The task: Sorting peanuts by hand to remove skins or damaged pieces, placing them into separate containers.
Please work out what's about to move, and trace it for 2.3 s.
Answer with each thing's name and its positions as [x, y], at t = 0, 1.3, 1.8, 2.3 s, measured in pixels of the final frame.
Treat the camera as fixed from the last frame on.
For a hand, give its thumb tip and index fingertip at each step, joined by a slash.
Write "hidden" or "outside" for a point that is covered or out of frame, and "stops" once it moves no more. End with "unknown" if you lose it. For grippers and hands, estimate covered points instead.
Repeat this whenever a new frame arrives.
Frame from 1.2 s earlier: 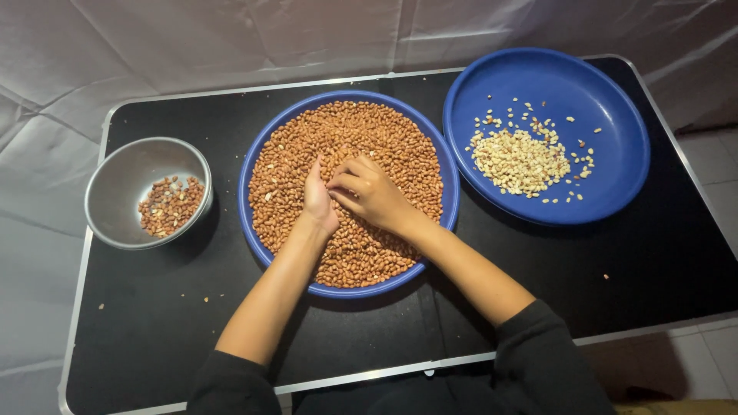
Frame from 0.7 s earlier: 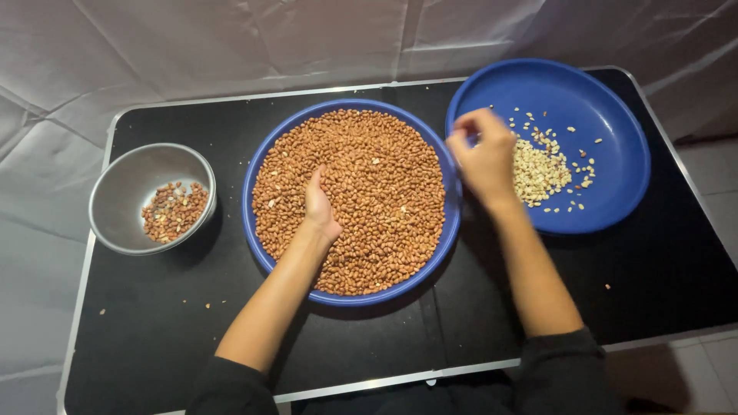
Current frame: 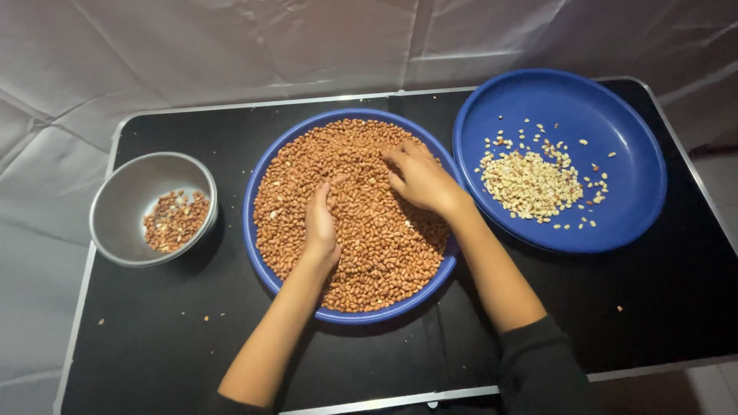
left hand: [335, 171]/[337, 167] [346, 154]/[370, 164] [330, 165]/[336, 180] [339, 162]/[369, 166]
right hand: [389, 176]/[384, 162] [380, 205]/[376, 199] [370, 219]/[367, 209] [382, 196]/[383, 199]

